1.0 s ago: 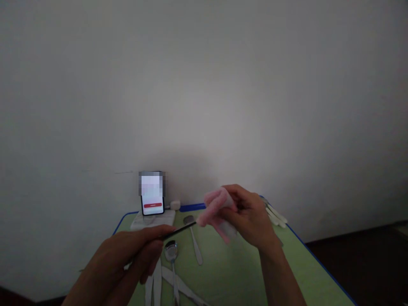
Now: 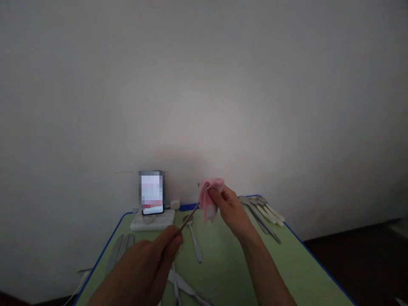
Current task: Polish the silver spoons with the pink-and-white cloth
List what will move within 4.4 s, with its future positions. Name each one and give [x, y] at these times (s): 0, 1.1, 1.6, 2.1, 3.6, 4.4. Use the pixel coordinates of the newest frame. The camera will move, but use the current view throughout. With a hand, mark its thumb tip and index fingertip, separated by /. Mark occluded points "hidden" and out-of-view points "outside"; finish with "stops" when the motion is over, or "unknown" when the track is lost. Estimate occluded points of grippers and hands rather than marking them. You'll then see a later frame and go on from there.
long silver spoon: [189, 218] [192, 214] [184, 246] [188, 261] [183, 227] [198, 215]
pink-and-white cloth: [210, 198] [201, 197] [222, 247] [203, 247] [215, 214] [226, 197]
left hand: [179, 240]/[183, 246] [189, 222]/[193, 230] [175, 249]/[157, 275] [181, 239]/[169, 264] [176, 239]/[179, 234] [181, 235]/[188, 221]
right hand: [211, 187]/[201, 187] [206, 184]/[199, 181] [222, 237]/[218, 241] [202, 239]/[191, 238] [206, 206]/[200, 203] [224, 191]/[221, 186]

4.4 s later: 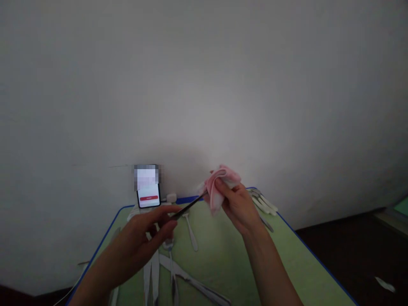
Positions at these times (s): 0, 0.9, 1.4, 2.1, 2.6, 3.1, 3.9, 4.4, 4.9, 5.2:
long silver spoon: [192, 204] [206, 195] [203, 199] [201, 202] [195, 220] [190, 240] [185, 227] [188, 214] [192, 230] [190, 231]
pink-and-white cloth: [219, 185] [213, 190] [203, 203] [201, 211] [194, 222] [191, 225] [185, 230] [204, 214] [191, 243] [190, 246]
left hand: [175, 222]/[182, 210] [188, 225]/[191, 224] [183, 229]/[186, 229] [181, 219]/[180, 221] [178, 209]/[176, 232] [185, 224]/[173, 261] [182, 214]/[170, 243] [163, 203]/[156, 232] [189, 217]/[179, 244] [186, 219]/[175, 245]
right hand: [217, 179]/[214, 175] [210, 182]/[204, 182] [199, 199]/[199, 200] [196, 208]/[195, 206] [194, 221]/[190, 224] unknown

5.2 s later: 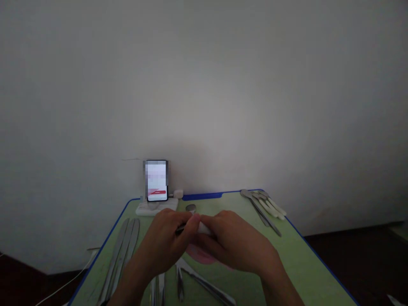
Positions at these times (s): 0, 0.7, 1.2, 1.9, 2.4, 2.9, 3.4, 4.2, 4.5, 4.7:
long silver spoon: [201, 228] [200, 228] [196, 229] [199, 229] [196, 226] [200, 226] [197, 229] [179, 223] [194, 234] [182, 225]
pink-and-white cloth: [201, 242] [232, 235] [210, 237] [207, 237] [200, 231] [201, 230] [198, 235] [212, 231] [204, 249] [219, 237]
left hand: [198, 216]/[187, 240] [181, 233]/[181, 232] [181, 227]/[181, 231] [188, 226]/[187, 234] [189, 219]/[184, 231] [195, 217]/[186, 231] [188, 219]/[176, 236] [165, 217]/[154, 236] [184, 227]/[177, 240] [172, 216]/[162, 235]
right hand: [193, 236]/[197, 234] [223, 232]/[220, 232] [203, 234]/[211, 237] [200, 237]/[209, 239] [196, 233]/[201, 232] [195, 231]/[197, 228] [194, 234]/[196, 232] [208, 228]/[208, 232] [196, 244]/[203, 246] [208, 233]/[214, 236]

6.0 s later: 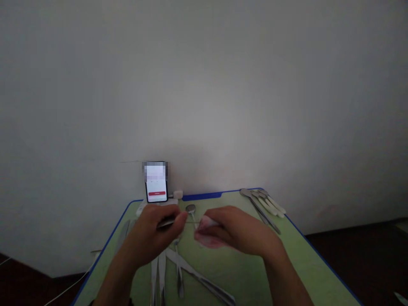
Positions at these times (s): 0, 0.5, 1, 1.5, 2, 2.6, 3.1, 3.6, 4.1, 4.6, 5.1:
long silver spoon: [193, 223] [186, 222] [190, 214] [198, 223] [188, 213] [186, 207] [189, 204] [183, 194] [178, 188] [171, 189] [187, 199]
pink-and-white cloth: [208, 232] [221, 237] [218, 223] [206, 233] [209, 226] [208, 216] [200, 212] [197, 205] [196, 205] [204, 178] [202, 188]
left hand: [186, 214]/[171, 233] [177, 210]/[157, 230] [182, 203]/[172, 222] [194, 209]/[181, 228] [182, 201]/[171, 219] [179, 195]/[170, 213] [183, 195]/[178, 202] [182, 193]/[185, 193] [172, 181]/[177, 188] [172, 179]/[176, 192] [187, 197]/[189, 210]
right hand: [202, 228]/[207, 233] [210, 229]/[217, 234] [209, 218]/[210, 226] [200, 227]/[203, 232] [202, 221]/[208, 228] [199, 211]/[204, 219] [193, 207]/[197, 214] [189, 197]/[197, 209] [188, 193]/[191, 206] [213, 165]/[202, 168] [213, 171]/[197, 173]

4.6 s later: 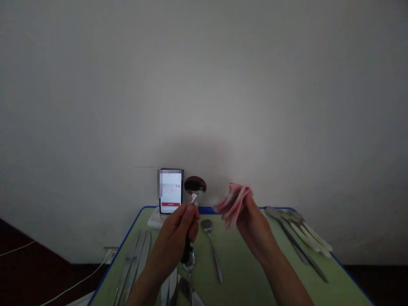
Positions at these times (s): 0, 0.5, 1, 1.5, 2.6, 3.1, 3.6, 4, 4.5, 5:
long silver spoon: [191, 217] [210, 229] [209, 223] [211, 250] [208, 223] [211, 230] [211, 250] [207, 249] [210, 230] [215, 227]
pink-and-white cloth: [233, 203] [229, 215] [224, 210] [228, 248] [224, 208] [236, 228] [238, 251] [222, 244] [234, 219] [229, 211]
left hand: [193, 204]/[197, 220] [210, 228]/[212, 244] [209, 224]/[207, 242] [209, 248]/[204, 266] [210, 226]/[214, 237] [211, 233]/[210, 248] [209, 249]/[210, 265] [204, 246]/[202, 264] [210, 231]/[213, 245] [219, 226]/[222, 240]
right hand: [246, 188]/[229, 189] [243, 193]/[222, 194] [224, 203]/[219, 191] [229, 251]/[219, 249] [224, 200]/[215, 199] [229, 224]/[222, 222] [240, 251]/[227, 250] [228, 244]/[217, 248] [227, 212]/[219, 210] [228, 198]/[215, 209]

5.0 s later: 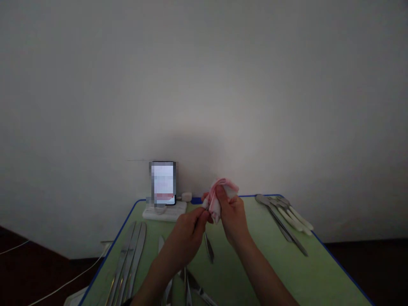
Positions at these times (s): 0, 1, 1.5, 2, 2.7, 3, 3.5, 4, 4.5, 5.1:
long silver spoon: [206, 212] [212, 212] [219, 224] [218, 227] [218, 235] [220, 234] [221, 230] [222, 226] [226, 221] [224, 230]
pink-and-white cloth: [219, 197] [217, 209] [225, 223] [231, 213] [233, 217] [231, 217] [231, 218] [224, 224] [225, 224] [230, 215]
left hand: [209, 212]/[213, 224] [208, 227]/[209, 235] [218, 237]/[217, 248] [214, 233]/[211, 250] [218, 237]/[210, 256] [219, 236]/[211, 255] unknown
right hand: [217, 185]/[205, 196] [217, 204]/[211, 213] [223, 215]/[218, 221] [239, 201]/[228, 202] [239, 204]/[233, 211] [233, 206]/[230, 211] [232, 208]/[232, 208] [228, 212]/[221, 215] [229, 212]/[221, 214] [235, 204]/[227, 206]

